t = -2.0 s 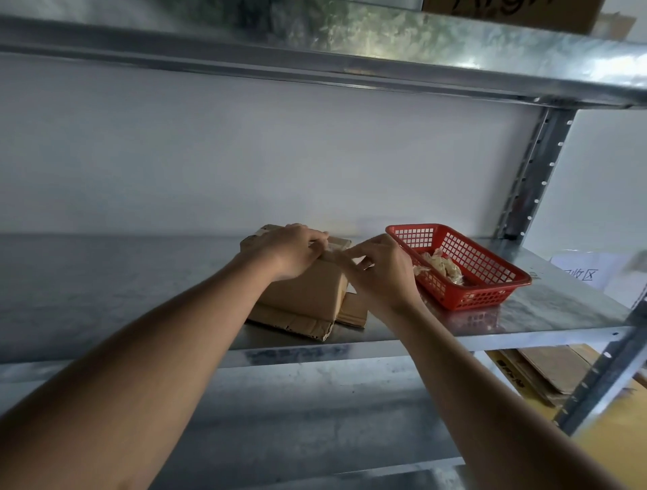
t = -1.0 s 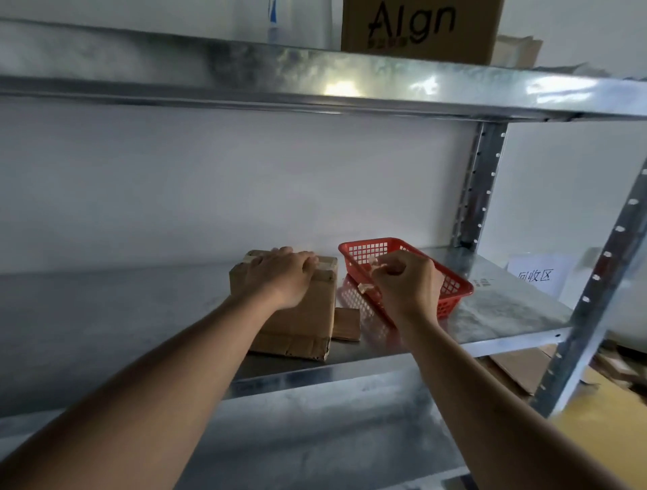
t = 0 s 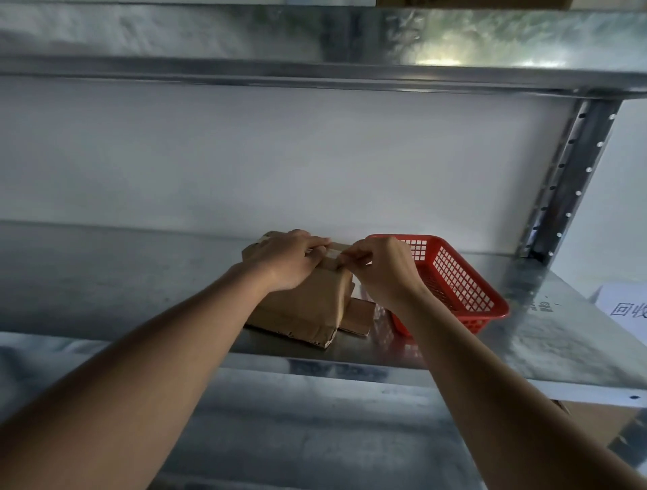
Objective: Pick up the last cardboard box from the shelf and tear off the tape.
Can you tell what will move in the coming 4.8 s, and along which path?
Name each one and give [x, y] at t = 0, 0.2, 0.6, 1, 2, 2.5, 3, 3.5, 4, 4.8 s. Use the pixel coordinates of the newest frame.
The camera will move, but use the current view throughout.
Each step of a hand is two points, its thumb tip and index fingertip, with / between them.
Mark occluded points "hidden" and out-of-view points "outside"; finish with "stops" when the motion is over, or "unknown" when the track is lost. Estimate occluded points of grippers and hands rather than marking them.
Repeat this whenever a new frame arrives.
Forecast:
small brown cardboard box: [302, 289] [292, 292] [287, 292] [290, 291] [285, 291] [286, 292] [285, 293] [278, 297] [281, 307] [298, 300]
strip of clear packing tape: hidden hidden hidden hidden [322, 261] [323, 259] [312, 245] [301, 245] [284, 254] [292, 244]
left hand: [322, 244]/[329, 240] [310, 245]/[317, 241] [311, 247]/[316, 241] [312, 246]/[315, 238] [313, 247]/[316, 241] [312, 247]/[316, 240] [304, 243]/[315, 244] [287, 245]/[298, 239] [278, 250]/[277, 246] [277, 244]/[288, 259]
right hand: [346, 256]/[341, 255] [335, 254]/[331, 256] [333, 251]/[334, 247] [337, 247]/[334, 247] [340, 265]/[345, 259] [340, 268]/[336, 257] [326, 234]/[315, 230] [309, 242]/[307, 235] [296, 249]/[303, 258] [293, 221]/[297, 210]

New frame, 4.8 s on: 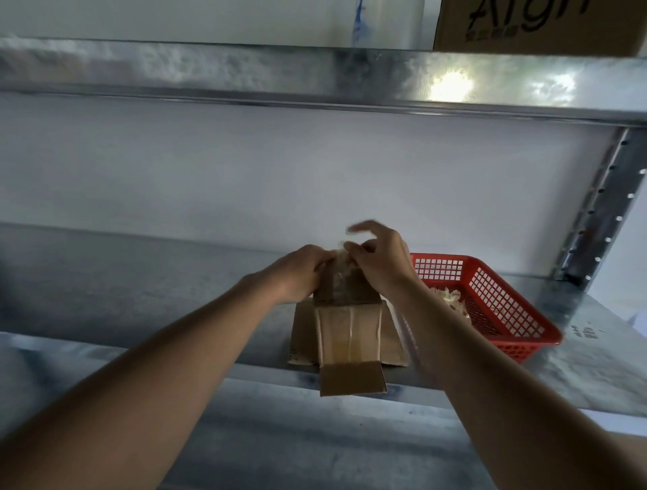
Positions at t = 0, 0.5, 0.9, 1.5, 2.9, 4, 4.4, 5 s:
strip of clear packing tape: [344, 263] [350, 265] [349, 269] [351, 267] [355, 278] [365, 281] [365, 298] [373, 312]
left hand: [327, 262]/[337, 277] [335, 264]/[343, 261] [332, 264]/[343, 268] [335, 268]/[342, 276] [343, 264]/[342, 266] [348, 264]/[370, 266] [373, 276]/[386, 289] [386, 286]/[381, 269]
right hand: [346, 241]/[349, 230] [349, 266]/[353, 262] [353, 261]/[349, 255] [357, 265]/[348, 263] [359, 275]/[347, 276] [369, 287]/[364, 282] [369, 297]/[362, 292] [385, 305]/[386, 307]

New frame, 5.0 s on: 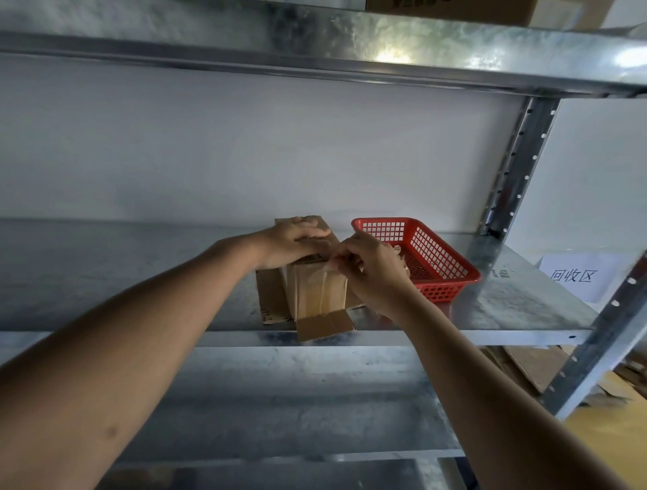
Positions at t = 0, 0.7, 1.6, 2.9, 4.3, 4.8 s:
small brown cardboard box: [311, 278] [306, 273] [306, 268] [318, 267] [320, 265] [314, 272]
strip of clear packing tape: [323, 269] [327, 265] [334, 276] [379, 256] stops
left hand: [334, 244]/[330, 231] [331, 250]/[316, 224] [330, 241]/[317, 220] [343, 241]/[326, 219] [347, 239]/[330, 218] [319, 229]/[326, 220]
right hand: [334, 261]/[335, 263] [340, 259]/[342, 249] [334, 275]/[343, 263] [387, 250]/[395, 252] [402, 246]/[404, 246] [337, 241]/[346, 241]

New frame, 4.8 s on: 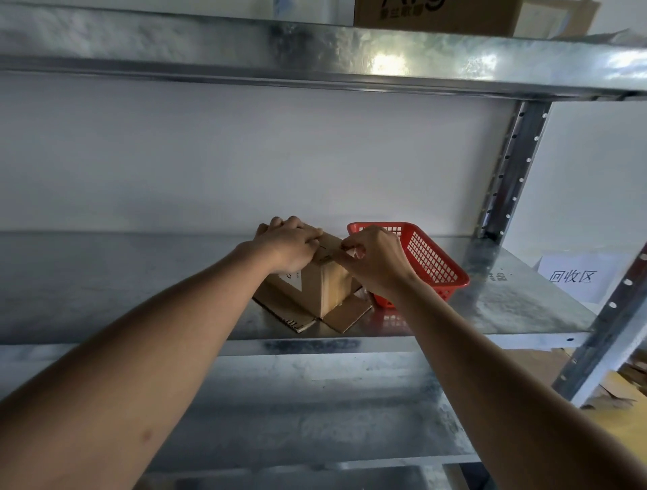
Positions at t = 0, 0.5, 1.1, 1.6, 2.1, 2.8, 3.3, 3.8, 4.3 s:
small brown cardboard box: [309, 280] [261, 284] [229, 283] [222, 279] [216, 269] [223, 273] [233, 295] stops
left hand: [314, 237]/[320, 227] [254, 242]/[239, 238] [203, 251]/[213, 244] [195, 292]/[181, 249] [166, 235]/[150, 202] [208, 275]/[196, 252] [217, 297]/[217, 273] [217, 298]/[214, 273] [210, 307]/[190, 279]
right hand: [330, 249]/[340, 248] [281, 264]/[295, 251] [261, 243]/[250, 243] [243, 236]/[258, 215] [262, 237]/[290, 196] [272, 267]/[284, 253] [257, 280]/[257, 268] [222, 291]/[247, 267] [263, 297]/[284, 279]

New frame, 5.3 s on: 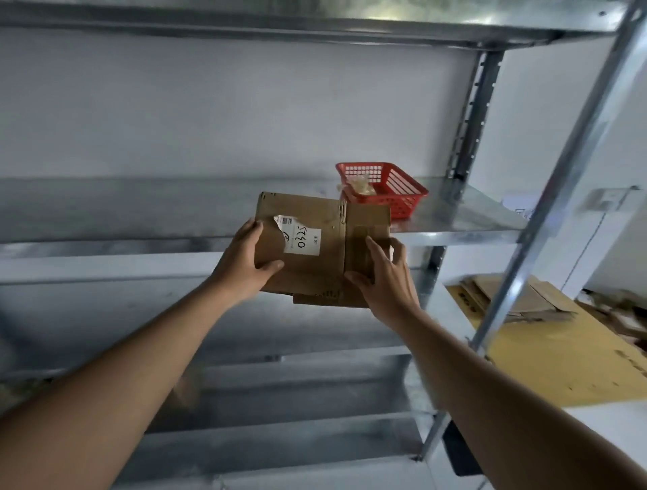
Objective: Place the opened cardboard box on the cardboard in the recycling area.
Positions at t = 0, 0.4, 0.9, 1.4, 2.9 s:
small brown cardboard box: [322, 250] [478, 316] [635, 346] [642, 314] [523, 294]
left hand: [281, 264]/[256, 224] [445, 333]/[399, 277] [608, 353]/[553, 299] [623, 320]/[579, 284] [520, 304]/[508, 289]
right hand: [347, 272]/[371, 235] [512, 344]/[534, 302] outside outside [531, 297]/[529, 287]

